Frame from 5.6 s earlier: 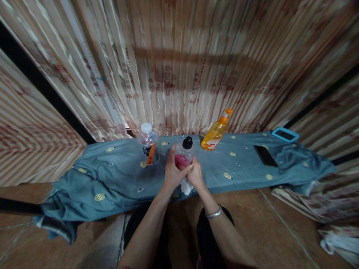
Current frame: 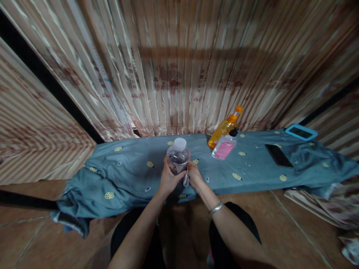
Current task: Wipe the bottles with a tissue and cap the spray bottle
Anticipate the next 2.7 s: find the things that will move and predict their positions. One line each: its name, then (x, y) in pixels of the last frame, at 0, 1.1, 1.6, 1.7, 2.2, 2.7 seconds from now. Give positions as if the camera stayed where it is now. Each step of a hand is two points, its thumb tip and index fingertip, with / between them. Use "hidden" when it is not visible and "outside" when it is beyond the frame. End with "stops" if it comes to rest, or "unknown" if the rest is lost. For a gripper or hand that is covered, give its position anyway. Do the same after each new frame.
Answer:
white tissue: (187, 178) (185, 150) stops
right hand: (182, 154)/(181, 153) (184, 150)/(183, 146) stops

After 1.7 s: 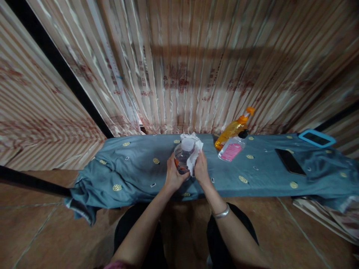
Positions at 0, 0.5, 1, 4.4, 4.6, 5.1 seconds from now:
clear plastic drink bottle with white cap: (183, 156) (183, 155) (184, 155) (160, 147) (155, 145) (155, 145)
white tissue: (194, 150) (192, 152) (192, 150) (211, 156) (211, 159) (185, 159)
left hand: (189, 171)/(176, 153) (192, 171)/(175, 151) (190, 171)/(176, 151) (169, 159)/(157, 147) (164, 158)/(151, 143) unknown
right hand: (190, 150)/(190, 144) (190, 151)/(191, 144) (188, 154)/(191, 144) (209, 157)/(209, 154) (209, 162)/(212, 157) (171, 166)/(173, 159)

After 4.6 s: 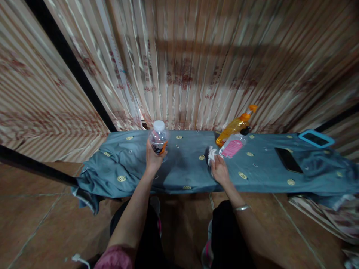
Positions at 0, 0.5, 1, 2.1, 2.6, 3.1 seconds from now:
white tissue: (212, 155) (186, 154) (206, 165) (182, 147) (203, 166) (202, 155)
right hand: (210, 157)/(213, 153) (173, 161)/(175, 154) (200, 177)/(199, 169) (172, 156)/(174, 149) (196, 179)/(195, 169) (188, 159)/(190, 153)

